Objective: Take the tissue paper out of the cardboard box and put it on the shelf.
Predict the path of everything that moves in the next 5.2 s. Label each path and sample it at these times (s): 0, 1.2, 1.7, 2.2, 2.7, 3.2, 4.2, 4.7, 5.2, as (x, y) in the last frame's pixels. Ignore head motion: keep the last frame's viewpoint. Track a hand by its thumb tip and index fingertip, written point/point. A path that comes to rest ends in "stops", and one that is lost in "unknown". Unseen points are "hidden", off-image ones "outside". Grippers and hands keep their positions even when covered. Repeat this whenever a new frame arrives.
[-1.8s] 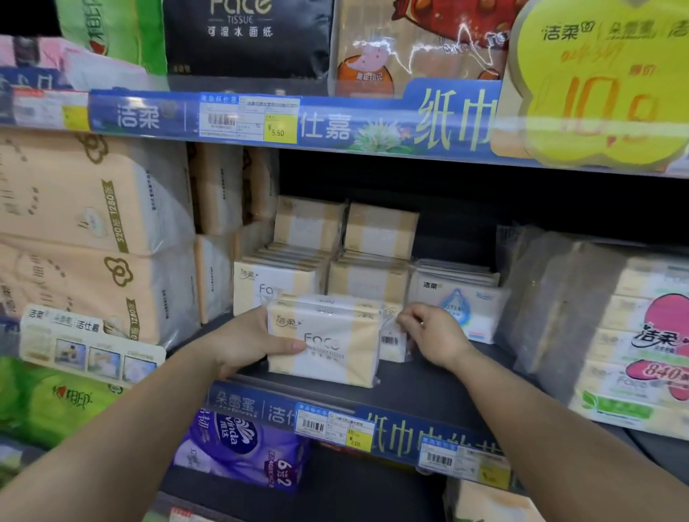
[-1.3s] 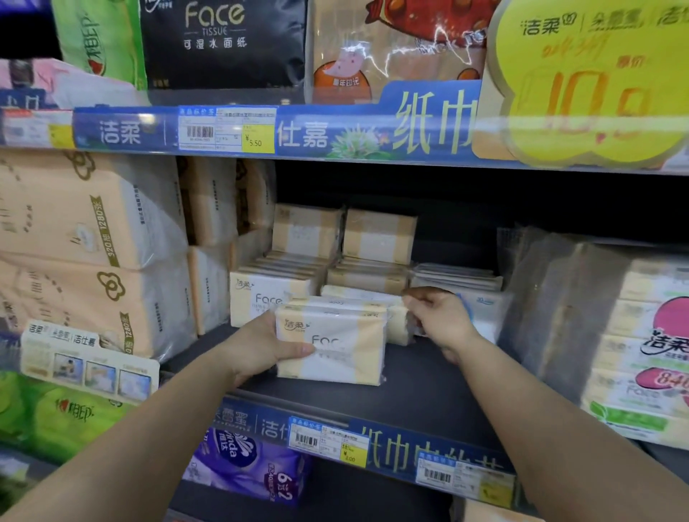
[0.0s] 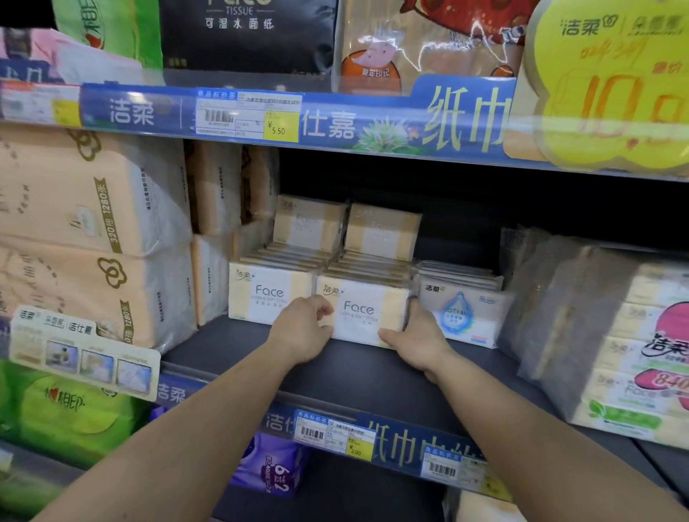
left hand: (329, 326)/(331, 311) outside unknown
right hand: (381, 331)/(397, 306) outside unknown

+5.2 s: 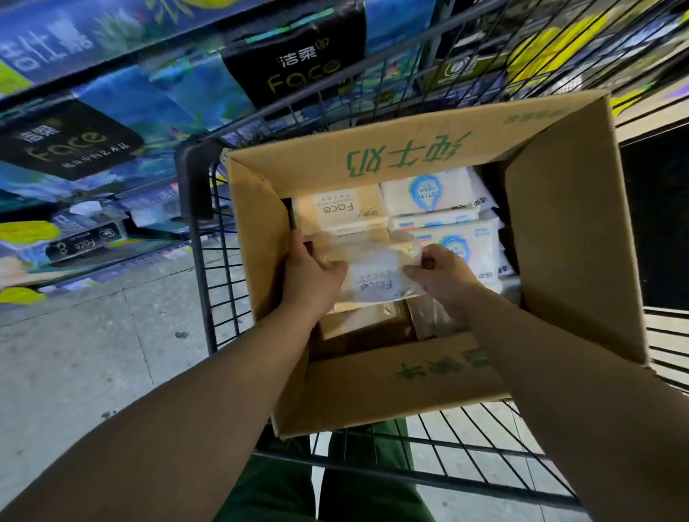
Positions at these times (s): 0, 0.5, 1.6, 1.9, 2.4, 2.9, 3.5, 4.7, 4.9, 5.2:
cream and white Face tissue packs: (371, 273) (350, 221) (368, 258) outside hidden hidden hidden hidden hidden hidden
left hand: (343, 261)/(308, 228) (325, 233)/(305, 222) (329, 269)/(316, 250) outside outside outside unknown
right hand: (406, 270)/(410, 266) (381, 212)/(376, 215) (397, 259)/(408, 225) (81, 289)/(90, 209) unknown

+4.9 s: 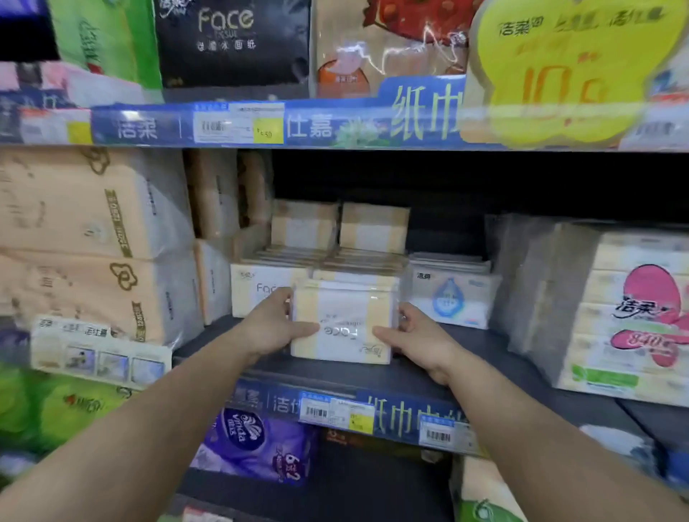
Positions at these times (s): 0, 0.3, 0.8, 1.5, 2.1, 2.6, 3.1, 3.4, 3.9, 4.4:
cream and white Face tissue packs: (343, 321) (334, 317) (315, 286) (295, 316) (249, 300) (242, 299) (239, 305) hidden hidden hidden
left hand: (317, 326)/(304, 300) (319, 322)/(302, 277) (325, 276)/(314, 251) (290, 320)/(281, 295) (252, 307)/(218, 271) (250, 319)/(244, 267) (398, 373)/(385, 330) outside unknown
right hand: (370, 333)/(376, 314) (369, 342)/(376, 312) (347, 303)/(376, 271) (336, 344)/(344, 315) (299, 313)/(294, 307) (289, 322)/(299, 298) (431, 376)/(444, 348) outside unknown

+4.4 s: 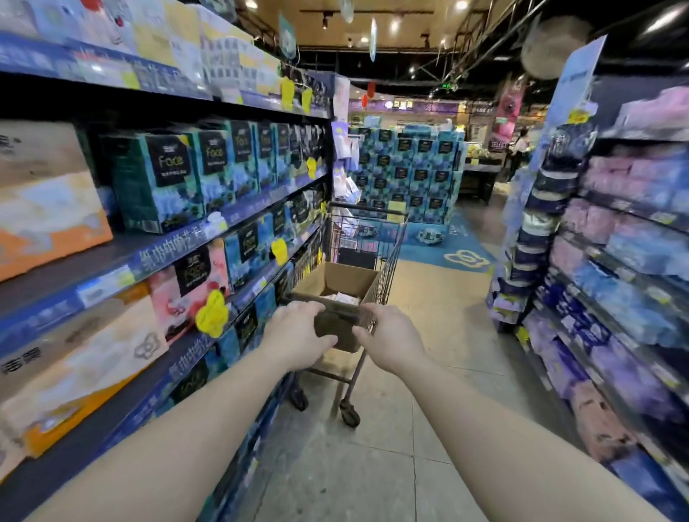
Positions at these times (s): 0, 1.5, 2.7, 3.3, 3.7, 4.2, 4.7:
white tissue packs with blue droplet: hidden (343, 269) (341, 305) (325, 274) (303, 287) (273, 387) hidden
left hand: (338, 335)/(321, 304) (333, 270)/(316, 269) (342, 303)/(331, 313) (323, 276)/(318, 285) (297, 292)/(298, 304) (307, 402)/(283, 443) unknown
right hand: (354, 327)/(362, 306) (350, 261)/(347, 256) (342, 297)/(343, 298) (324, 263)/(329, 269) (304, 275)/(301, 279) (263, 357)/(252, 370) unknown

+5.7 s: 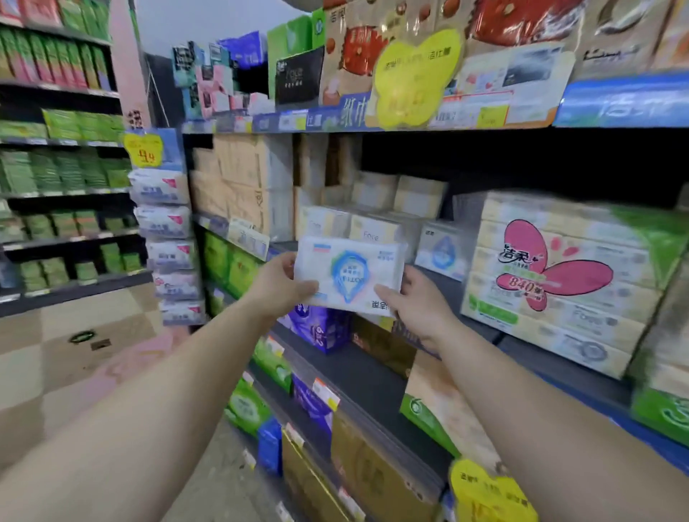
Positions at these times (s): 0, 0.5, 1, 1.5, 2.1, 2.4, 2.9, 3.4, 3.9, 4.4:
white tissue packs with blue droplet: (349, 276) (396, 250) (381, 243) (393, 241) (419, 258) (432, 256) (432, 254) (433, 256) (432, 251) (431, 250)
left hand: (317, 286)/(314, 263) (371, 253)/(373, 238) (389, 239)/(405, 187) (380, 232)/(381, 227) (399, 256)/(396, 245) (412, 251)/(406, 245) (408, 248)/(399, 244) (412, 266)/(418, 248) (412, 270)/(416, 242) (416, 273)/(422, 251)
right hand: (375, 285)/(381, 267) (412, 262)/(422, 246) (394, 261)/(402, 240) (395, 267)/(416, 258) (439, 271)/(441, 262) (458, 266)/(457, 258) (455, 271)/(461, 252) (455, 264)/(470, 264) (440, 268)/(446, 259) (425, 272)/(444, 255)

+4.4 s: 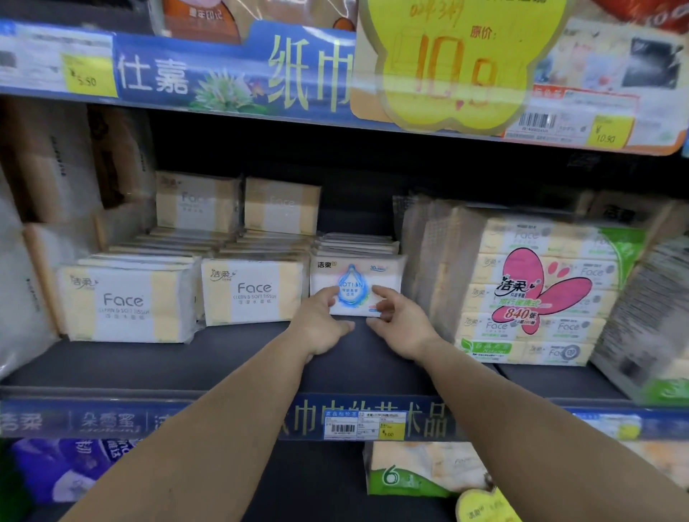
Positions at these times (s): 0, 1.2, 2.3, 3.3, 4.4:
left hand: (353, 323)/(335, 287) outside outside outside outside

